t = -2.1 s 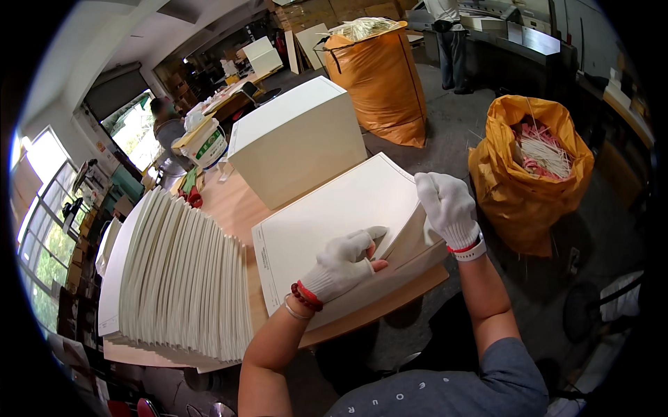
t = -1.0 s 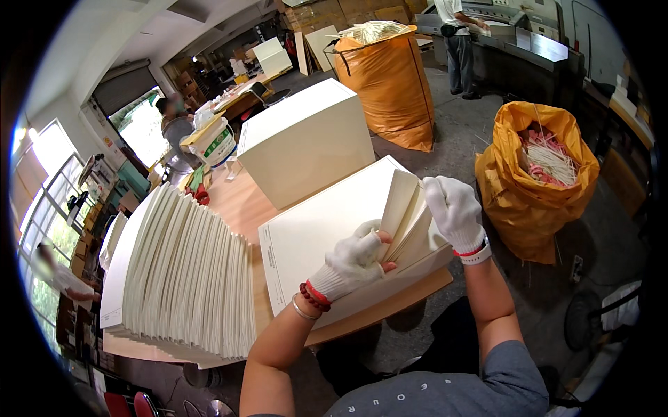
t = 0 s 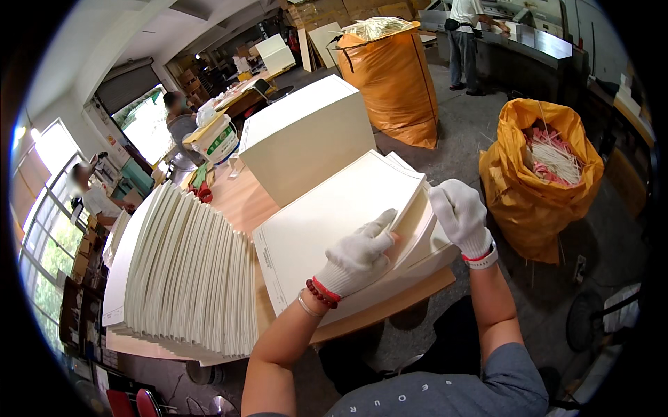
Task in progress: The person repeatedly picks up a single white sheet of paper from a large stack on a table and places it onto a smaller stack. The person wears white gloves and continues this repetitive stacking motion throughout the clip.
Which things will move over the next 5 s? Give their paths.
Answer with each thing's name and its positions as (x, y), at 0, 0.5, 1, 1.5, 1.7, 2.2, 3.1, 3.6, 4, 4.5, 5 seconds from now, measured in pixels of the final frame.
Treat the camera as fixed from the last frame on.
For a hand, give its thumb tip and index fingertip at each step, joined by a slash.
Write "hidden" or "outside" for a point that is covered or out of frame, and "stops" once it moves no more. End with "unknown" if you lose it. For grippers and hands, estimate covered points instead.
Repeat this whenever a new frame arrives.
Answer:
batch of white paper sheets: (336, 219) (337, 218) (337, 219) (337, 219) (338, 219) (338, 218) (350, 212) (329, 238) (131, 227) (129, 241) (127, 245)
left hand: (386, 253)/(395, 238) (392, 260)/(390, 239) (392, 263)/(398, 237) (388, 263)/(400, 239) (395, 262)/(400, 235) (394, 263)/(396, 246) (327, 250)/(321, 227) (262, 303)/(274, 293) (114, 310)/(113, 298) (107, 283)/(109, 281) (150, 334)/(110, 329)
right hand: (432, 198)/(431, 190) (436, 196)/(434, 189) (432, 198)/(430, 184) (432, 196)/(431, 184) (432, 196)/(431, 186) (435, 189)/(434, 197) (435, 201)/(427, 192) (442, 188)/(433, 191) (444, 182)/(436, 191) (441, 181)/(435, 192) (464, 187)/(453, 186)

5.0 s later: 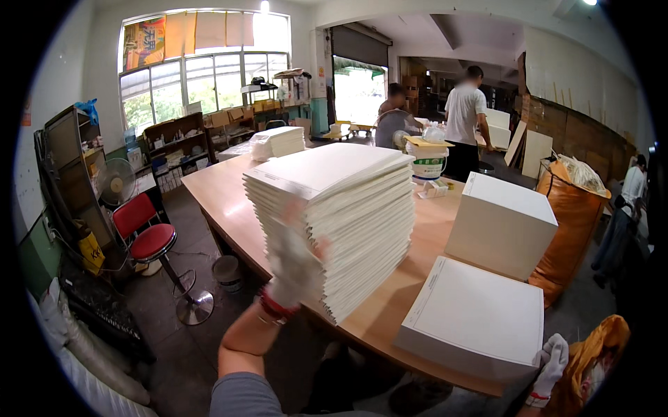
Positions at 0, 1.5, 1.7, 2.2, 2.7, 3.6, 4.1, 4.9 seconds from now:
batch of white paper sheets: (478, 310) (485, 300) (483, 301) (485, 300) (487, 300) (491, 296) stops
left hand: (318, 236)/(294, 197) (489, 342)/(516, 314) (490, 346)/(509, 334) (485, 349)/(503, 339) (488, 348)/(511, 336) (492, 349)/(502, 336) (491, 341)/(510, 337) (492, 342)/(511, 339)
right hand: (557, 342)/(553, 336) (547, 328)/(555, 314) (544, 327)/(554, 314) (547, 324)/(555, 314) (547, 325)/(554, 314) (551, 326)/(552, 322) stops

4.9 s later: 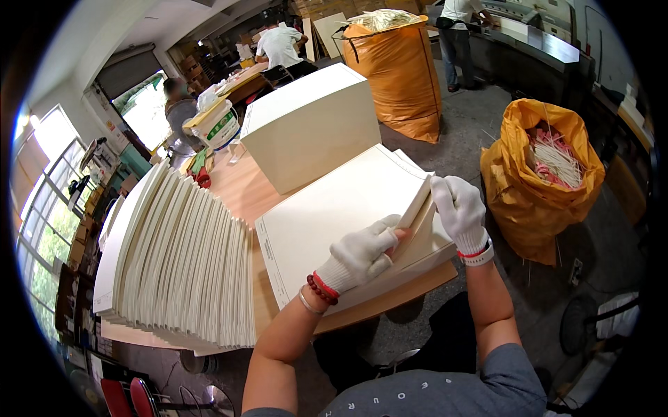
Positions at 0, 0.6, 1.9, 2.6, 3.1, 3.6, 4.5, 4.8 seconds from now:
batch of white paper sheets: (339, 212) (339, 212) (352, 204) (212, 243) (115, 228) stops
batch of white paper sheets: hidden hidden hidden (342, 244) (342, 244) (342, 244) (345, 218) (345, 217)
left hand: (385, 253)/(404, 232) (385, 255)/(402, 230) (310, 244)/(299, 220) (164, 328)/(168, 311) (92, 277)/(93, 272) (172, 309)/(136, 294) (390, 262)/(381, 256) (392, 257)/(387, 235)
right hand: (437, 189)/(433, 181) (437, 181)/(444, 202) (438, 198)/(427, 185) (443, 181)/(434, 189) (440, 178)/(432, 187) (465, 189)/(455, 187) (428, 193)/(425, 180) (428, 199)/(425, 182)

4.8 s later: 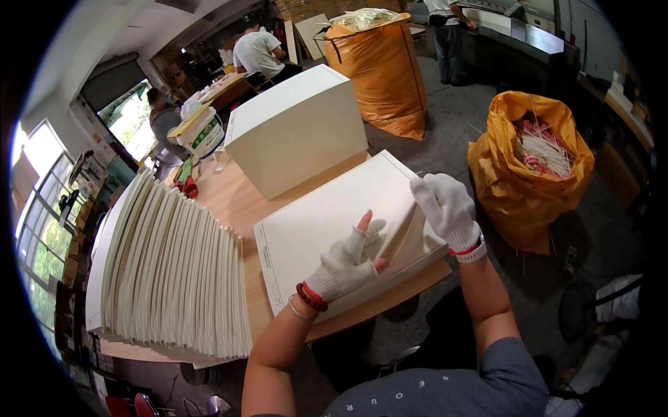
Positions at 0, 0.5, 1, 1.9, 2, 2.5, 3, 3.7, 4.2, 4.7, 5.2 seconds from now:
left hand: (385, 259)/(378, 236) (382, 260)/(387, 234) (383, 261)/(391, 231) (376, 254)/(388, 238) (380, 256)/(384, 240) (379, 253)/(392, 232) (389, 265)/(392, 237) (381, 260)/(394, 236) (391, 265)/(394, 240) (398, 268)/(405, 236) (271, 278)/(269, 256)
right hand: (418, 198)/(414, 181) (423, 193)/(420, 179) (421, 191)/(418, 179) (426, 192)/(423, 188) (427, 191)/(423, 185) (422, 191)/(421, 190) (425, 188)/(423, 191) (425, 190)/(421, 188) (426, 190)/(423, 190) (422, 184)/(412, 198) (437, 196)/(421, 182)

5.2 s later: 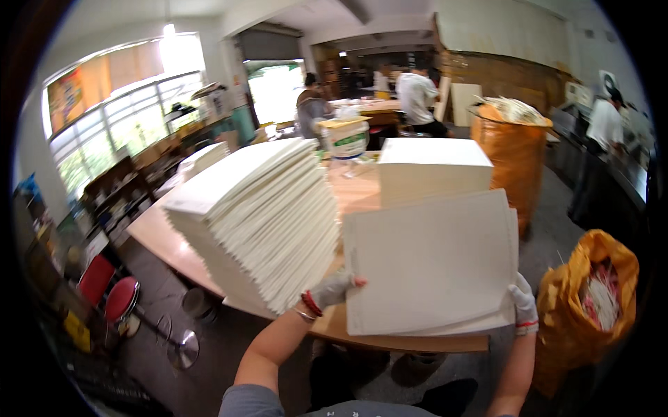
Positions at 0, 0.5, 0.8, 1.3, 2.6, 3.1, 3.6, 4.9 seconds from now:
batch of white paper sheets: (430, 265) (312, 210) (226, 139) (234, 166) (223, 162) stops
batch of white paper sheets: hidden (424, 278) (424, 278) (424, 278) (430, 267) stops
left hand: (360, 277)/(364, 262) (225, 250)/(233, 242) (168, 179)/(173, 171) (165, 193)/(168, 186) (451, 311)/(455, 298) (452, 311)/(468, 292) (453, 311)/(471, 291) (452, 312)/(460, 296)

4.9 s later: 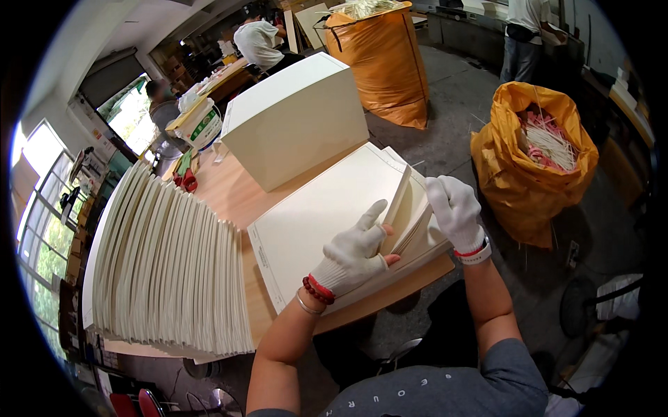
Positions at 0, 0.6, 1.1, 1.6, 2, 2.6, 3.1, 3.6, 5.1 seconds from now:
batch of white paper sheets: (329, 215) (329, 215) (329, 215) (331, 214) (331, 214) (343, 205) (321, 230) (72, 237) (95, 241)
left hand: (389, 255)/(388, 233) (388, 255)/(398, 230) (389, 256)/(397, 236) (382, 258)/(401, 237) (391, 260)/(400, 236) (341, 256)/(333, 230) (255, 300)/(261, 282) (72, 309)/(71, 294) (384, 263)/(381, 258)
right hand: (430, 189)/(428, 183) (427, 186)/(427, 188) (428, 185)/(429, 193) (430, 186)/(431, 196) (434, 193)/(433, 188) (428, 197)/(419, 187) (432, 181)/(421, 183) (436, 177)/(428, 185) (406, 200)/(414, 197)

